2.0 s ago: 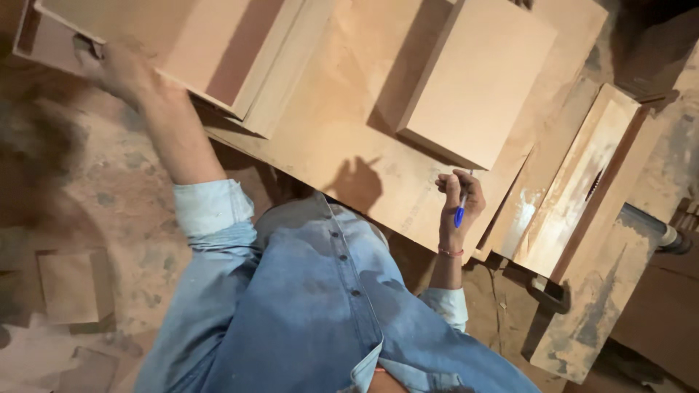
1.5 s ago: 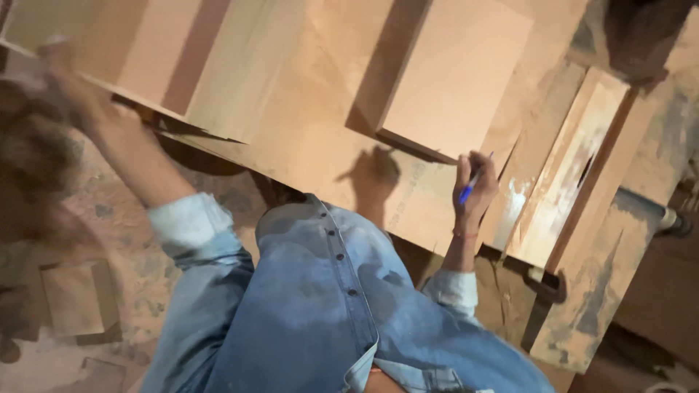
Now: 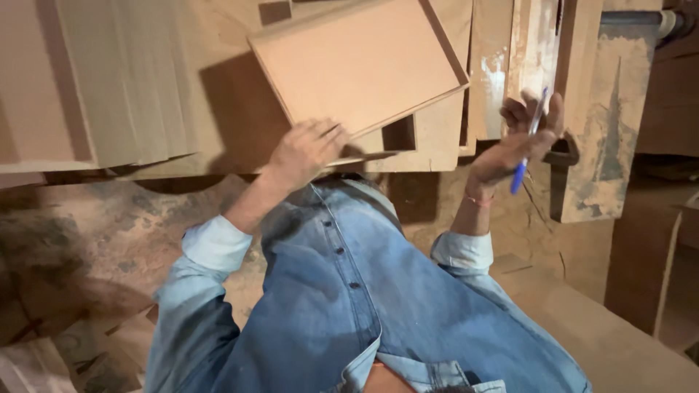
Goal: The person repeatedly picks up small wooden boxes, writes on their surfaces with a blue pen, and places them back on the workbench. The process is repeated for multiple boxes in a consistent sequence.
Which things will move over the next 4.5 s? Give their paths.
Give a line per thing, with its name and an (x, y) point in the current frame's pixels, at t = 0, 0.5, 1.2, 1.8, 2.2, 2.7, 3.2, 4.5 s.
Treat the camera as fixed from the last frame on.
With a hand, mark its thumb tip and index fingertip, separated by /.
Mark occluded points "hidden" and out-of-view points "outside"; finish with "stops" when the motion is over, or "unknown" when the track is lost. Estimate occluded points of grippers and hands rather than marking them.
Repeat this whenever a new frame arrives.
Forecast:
blue pen: (529, 144) (402, 91) (403, 87) (405, 88) (438, 95) (471, 121) (442, 89) (387, 107)
shallow wooden box lid: (358, 68) (374, 106) (376, 107) (376, 109) (375, 108) (372, 103) (120, 142) (9, 200)
deep open wooden box: (382, 135) (382, 135) (382, 135) (382, 135) (382, 135) (382, 135) (382, 135) (326, 95)
left hand: (334, 147)/(347, 130) (348, 184)/(347, 162) (340, 171)/(351, 149) (339, 172)/(351, 151) (334, 162)/(343, 136) (305, 128)/(270, 94) (113, 220)/(40, 220) (43, 229)/outside
right hand: (548, 137)/(546, 99) (375, 83)/(376, 77) (378, 75)/(378, 72) (384, 73)/(384, 71) (421, 65)/(421, 61) (456, 97)/(460, 106) (420, 58)/(414, 49) (376, 101)/(384, 100)

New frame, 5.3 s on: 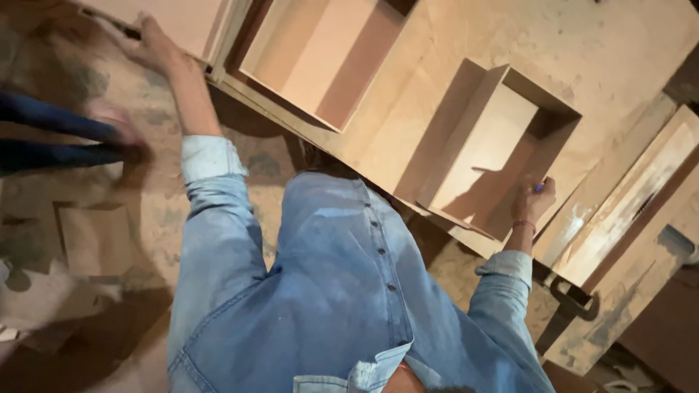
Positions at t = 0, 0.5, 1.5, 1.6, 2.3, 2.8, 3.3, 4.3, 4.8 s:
blue pen: (538, 188) (535, 180) (490, 122) (492, 118) (498, 125) stops
shallow wooden box lid: (169, 20) (151, 12) hidden hidden hidden hidden hidden hidden hidden
deep open wooden box: (500, 153) (500, 148) (472, 139) (473, 139) (478, 139) (474, 141) (474, 140) (473, 140) (471, 136)
left hand: (149, 19)/(96, 13) (128, 20)/(70, 13) (400, 147)/(393, 104) (401, 148)/(393, 105) (403, 147)/(398, 102) (401, 148)/(396, 104) (402, 147)/(396, 103) (400, 147)/(394, 105) (397, 145)/(388, 101)
right hand: (530, 174)/(533, 180) (527, 167)/(529, 174) (471, 110)/(469, 110) (466, 111)/(465, 112) (476, 112)/(476, 112) stops

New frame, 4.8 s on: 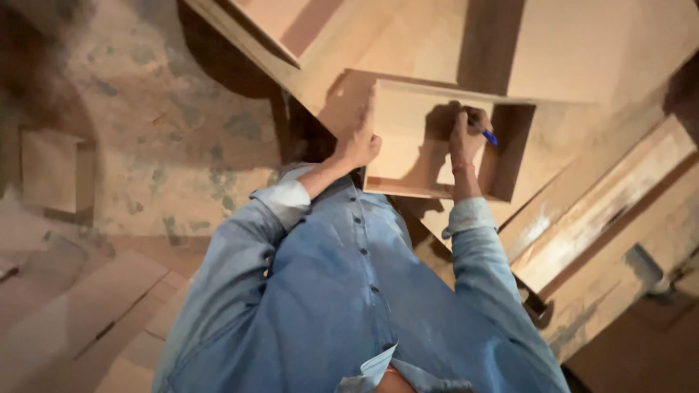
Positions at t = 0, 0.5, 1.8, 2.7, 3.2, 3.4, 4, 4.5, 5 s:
blue pen: (483, 131) (482, 134) (480, 135) (481, 135) (472, 139) (467, 137) (476, 147) (464, 150) (463, 152)
right hand: (462, 113)/(463, 113) (462, 113)/(461, 114) (464, 117)/(463, 119) (465, 118)/(464, 121) (454, 123)/(455, 122) (448, 121)/(449, 121) (449, 136)/(451, 134) (443, 138)/(444, 141) (442, 139)/(442, 138)

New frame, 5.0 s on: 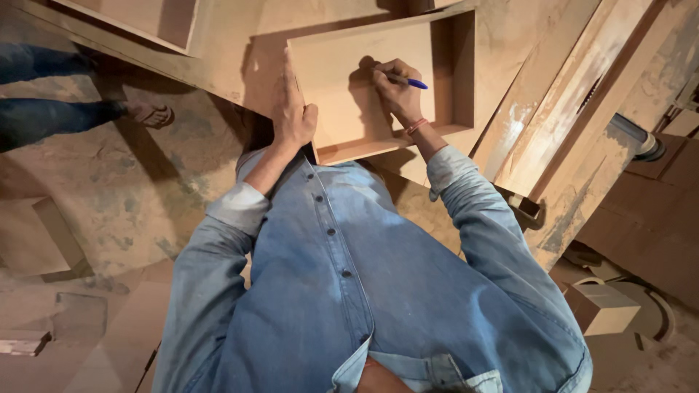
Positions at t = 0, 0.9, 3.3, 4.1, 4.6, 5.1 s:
blue pen: (403, 80) (417, 77) hidden hidden outside (410, 37)
deep open wooden box: (381, 87) (380, 89) outside outside stops
left hand: (307, 105)/(282, 52) (308, 104)/(281, 53) (64, 14)/outside (12, 22)/outside (340, 23)/outside (309, 82)/(289, 25)
right hand: (376, 72)/(377, 71) (389, 64)/(390, 65) unknown

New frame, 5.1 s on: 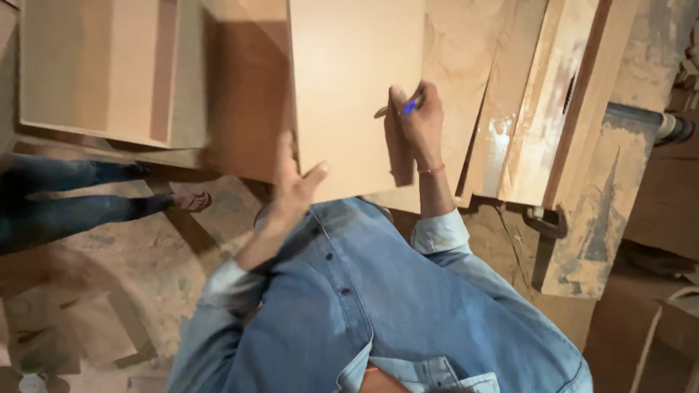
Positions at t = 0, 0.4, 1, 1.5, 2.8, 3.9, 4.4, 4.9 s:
blue pen: (406, 108) (555, 187) (392, 104) (385, 108) (406, 112) (441, 124) (440, 130) (403, 191)
shallow wooden box lid: (356, 93) (360, 114) (368, 128) (362, 131) (365, 136) (71, 175) (22, 157) (2, 149)
deep open wooden box: hidden (345, 72) (345, 72) (345, 72) (345, 72) (345, 72) (397, 118) (360, 139)
left hand: (326, 166)/(303, 127) (331, 183)/(350, 159) (334, 179)/(338, 155) (322, 146)/(307, 133) (322, 151)/(305, 134) (54, 220)/(19, 243) (5, 185)/outside (116, 196)/(72, 197)
right hand: (397, 91)/(406, 96) (577, 175)/(577, 128) (366, 96)/(367, 95) (358, 101)/(358, 99) (379, 96)/(380, 96) (420, 86)/(418, 75) (428, 118)/(446, 121) (390, 181)/(394, 200)

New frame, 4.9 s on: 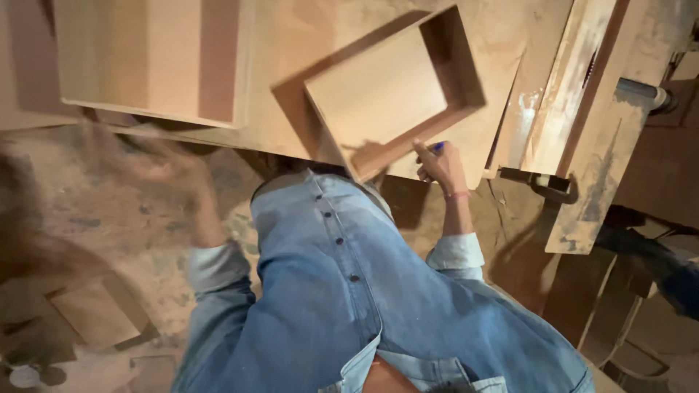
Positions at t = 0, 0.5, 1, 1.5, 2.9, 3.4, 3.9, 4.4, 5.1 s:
blue pen: (434, 150) (394, 91) (389, 74) (388, 76) (403, 75) (405, 80) (465, 113) (478, 113) outside
deep open wooden box: (395, 93) (362, 85) (381, 99) (380, 99) (382, 102) (381, 107) (369, 98) (344, 76) (184, 5)
left hand: (149, 140)/(99, 138) (297, 107)/(268, 79) (329, 155)/(306, 129) (330, 159)/(306, 131) (328, 157)/(305, 128) (327, 158)/(304, 130) (301, 107)/(271, 82) (203, 122)/(178, 80) (70, 99)/(61, 74)
right hand: (421, 138)/(423, 159) (378, 67)/(378, 66) (362, 73)/(363, 74) (359, 74)/(363, 73) (373, 68)/(373, 67) (377, 63)/(378, 61) (456, 91)/(476, 91) (469, 54)/(461, 63) outside

